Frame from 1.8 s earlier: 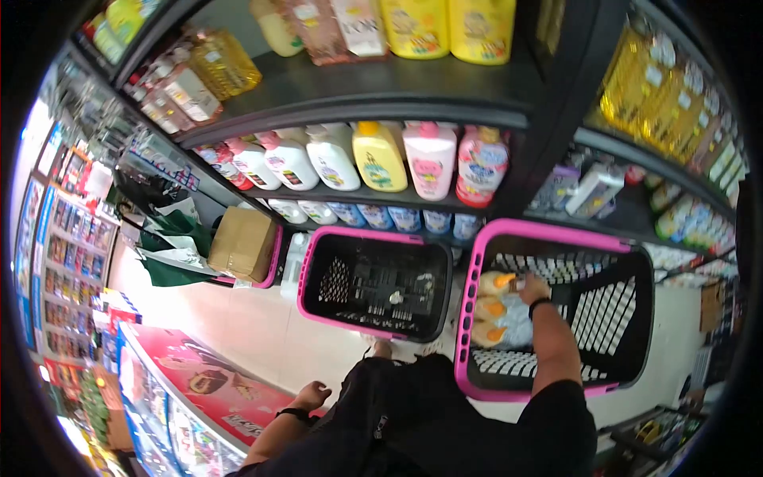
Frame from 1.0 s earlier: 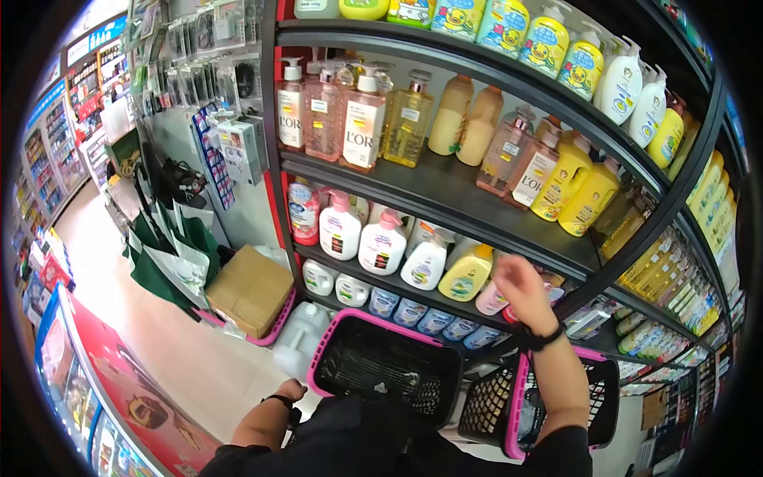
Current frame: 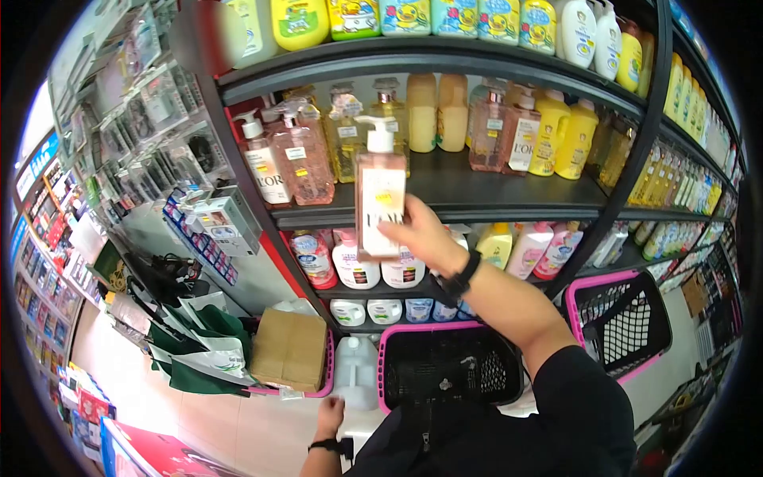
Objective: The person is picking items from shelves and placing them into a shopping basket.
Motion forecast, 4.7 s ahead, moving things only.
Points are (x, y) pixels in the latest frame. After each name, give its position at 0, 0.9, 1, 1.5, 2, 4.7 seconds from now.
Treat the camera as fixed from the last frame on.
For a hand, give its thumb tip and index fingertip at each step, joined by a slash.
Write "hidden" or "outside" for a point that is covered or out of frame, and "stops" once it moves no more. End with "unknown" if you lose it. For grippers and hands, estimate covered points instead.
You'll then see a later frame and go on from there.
clear pink L'Oreal pump bottle: (381, 200) (579, 352) (599, 349) (644, 311) (579, 335) hidden
left hand: (342, 402)/(340, 403) (556, 376)/(558, 341) (578, 372)/(581, 338) (562, 355)/(556, 337) outside (327, 408)/(326, 410)
right hand: (379, 227)/(381, 203) (598, 354)/(597, 336) (616, 351)/(616, 334) (642, 310)/(646, 304) (583, 340)/(583, 330) (317, 204)/(326, 183)

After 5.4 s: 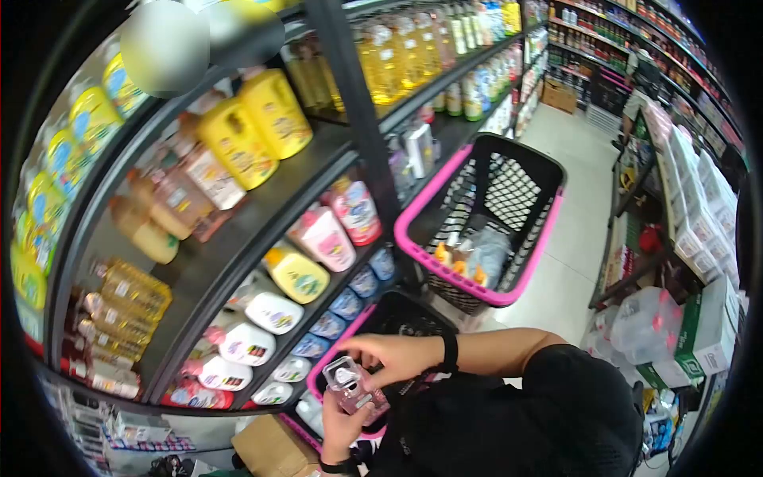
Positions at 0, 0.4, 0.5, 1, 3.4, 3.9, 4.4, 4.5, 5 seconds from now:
clear pink L'Oreal pump bottle: (355, 390) (448, 285) (475, 241) (482, 233) hidden hidden hidden hidden hidden
clear pink L'Oreal pump bottle: hidden hidden hidden hidden (105, 380) (136, 402) (323, 407) (360, 373) (490, 237)
left hand: (371, 405)/(345, 381) (452, 315)/(425, 287) (473, 278)/(448, 252) (434, 410)/(430, 415) outside outside (352, 416)/(319, 395) (377, 392)/(346, 377) (486, 275)/(458, 248)
right hand: (370, 390)/(345, 359) (466, 278)/(447, 257) (494, 234)/(476, 211) (494, 230)/(481, 229) (127, 396)/(120, 371) (168, 420)/(152, 397) (359, 408)/(330, 386) (383, 369)/(350, 337) (507, 234)/(496, 215)

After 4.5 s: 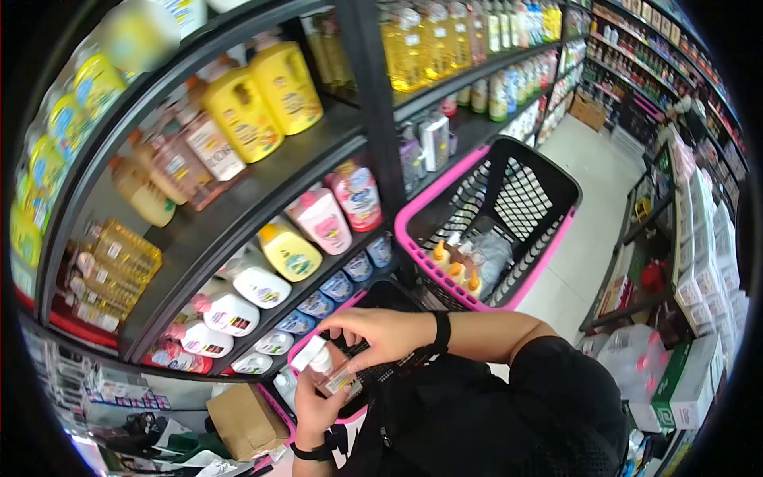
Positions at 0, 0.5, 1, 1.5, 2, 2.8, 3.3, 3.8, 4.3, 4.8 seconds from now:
clear pink L'Oreal pump bottle: (330, 368) (479, 260) (492, 252) (482, 271) stops
pink floral bottle with gold pump: (356, 194) (356, 194) (356, 194) (356, 194) (356, 194) (356, 194) (356, 194) (357, 200) (357, 202) (340, 253)
left hand: (347, 387)/(319, 366) (477, 291)/(453, 256) (388, 426)/(382, 425) (459, 455)/(459, 457) (432, 448)/(438, 454) (414, 428)/(417, 438) (374, 434)/(379, 442) (373, 450)/(375, 457) (373, 441)/(374, 444) (338, 385)/(323, 374)
right hand: (353, 370)/(326, 332) (505, 255)/(497, 233) (495, 253)/(489, 243) (491, 277)/(486, 276) (487, 275)/(481, 276) (467, 251)/(466, 244) (361, 194)/(357, 173) (343, 176)/(347, 171) (340, 184)/(352, 175) (324, 224)/(335, 208)

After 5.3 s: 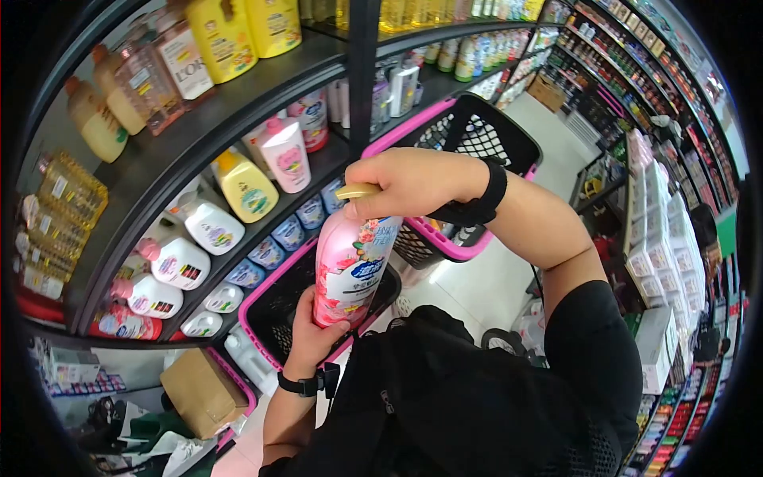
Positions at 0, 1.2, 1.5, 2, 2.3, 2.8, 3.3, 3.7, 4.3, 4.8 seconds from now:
pink floral bottle with gold pump: (354, 260) (473, 202) (461, 217) (452, 227) (446, 231) (445, 232) (449, 228) stops
pale pink pump bottle: (285, 153) (285, 153) (285, 153) (285, 153) (285, 153) (285, 153) (285, 153) (285, 155) (289, 159) (349, 242)
left hand: (351, 324)/(326, 284) (456, 225)/(447, 214) (455, 226)/(447, 216) (453, 226)/(448, 217) (453, 227)/(448, 218) (458, 225)/(452, 217) (454, 248)/(434, 223) (376, 313)/(361, 299) (322, 363)/(311, 355) (347, 299)/(330, 268)
right hand: (354, 217)/(369, 203) (492, 187)/(490, 178) (483, 202)/(480, 194) (474, 213)/(467, 206) (465, 220)/(453, 213) (462, 225)/(449, 216) (458, 219)/(444, 219) (301, 144)/(295, 116) (286, 163)/(278, 137) (367, 227)/(345, 162)

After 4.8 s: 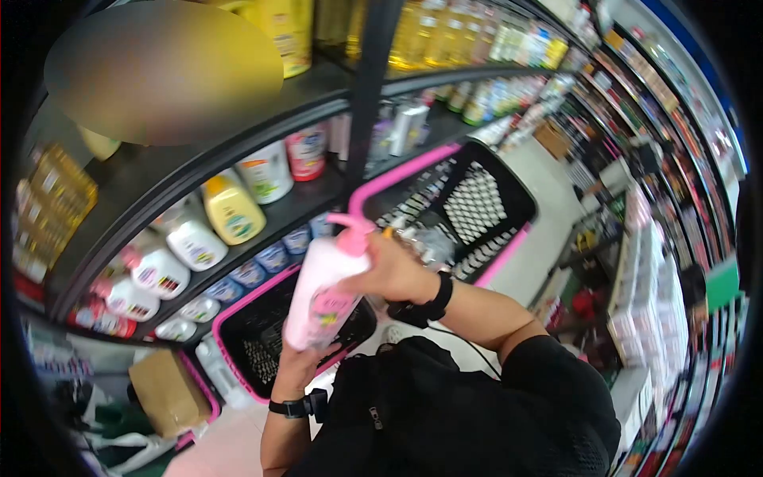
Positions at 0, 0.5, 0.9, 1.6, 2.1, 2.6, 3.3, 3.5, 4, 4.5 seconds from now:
pale pink pump bottle: (325, 290) (398, 279) (458, 227) (435, 211) (414, 223) (420, 222) stops
yellow pump bottle: (232, 209) (232, 209) (232, 209) (232, 209) (232, 209) (232, 209) (232, 209) (232, 212) (255, 233) (418, 294)
left hand: (315, 349)/(303, 311) (383, 319)/(374, 290) (459, 260)/(429, 241) (450, 290)/(438, 275) (448, 290)/(437, 275) (455, 292)/(440, 277) (331, 421)/(330, 426) (316, 419)/(319, 423) (292, 401)/(295, 401) (426, 339)/(399, 297)
right hand: (341, 291)/(328, 220) (462, 234)/(450, 223) (511, 185)/(511, 178) (445, 203)/(444, 193) (420, 218)/(419, 210) (435, 221)/(424, 204) (258, 205)/(249, 165) (221, 215)/(222, 172) (246, 236)/(238, 200) (443, 286)/(434, 231)

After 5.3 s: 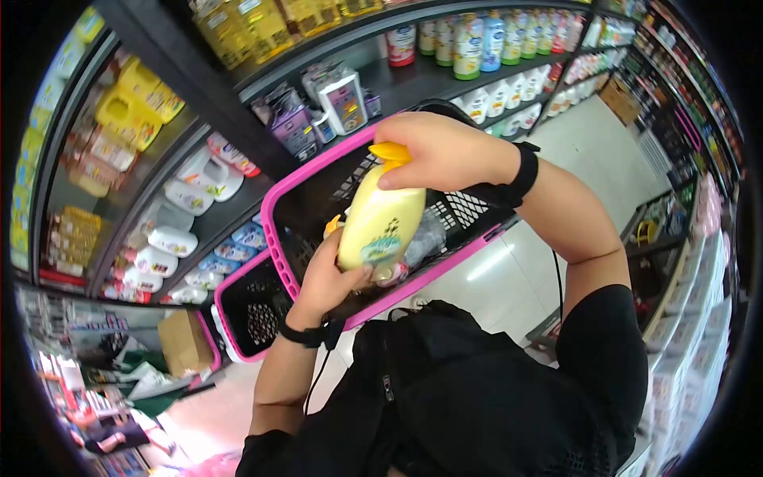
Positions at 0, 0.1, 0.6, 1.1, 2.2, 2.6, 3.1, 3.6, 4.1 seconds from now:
yellow pump bottle: (383, 217) (387, 207) (396, 222) (397, 228) hidden hidden (396, 227) stops
white pump bottle: (172, 240) (172, 240) (172, 240) (172, 240) (171, 240) (167, 256) (226, 312) (324, 254) (384, 239)
left hand: (368, 269)/(357, 232) (359, 271)/(345, 240) (326, 324)/(299, 309) (326, 327)/(299, 309) (218, 388)/(215, 381) (213, 376)/(211, 369) (230, 343)/(229, 310) (324, 293)/(318, 258) (373, 276)/(358, 244)
right hand: (387, 184)/(382, 147) (385, 188)/(381, 158) (399, 216)/(397, 205) (397, 227)/(394, 214) (164, 241)/(165, 213) (162, 261)/(160, 245) (199, 328)/(195, 291) (327, 246)/(296, 215) (397, 230)/(384, 213)

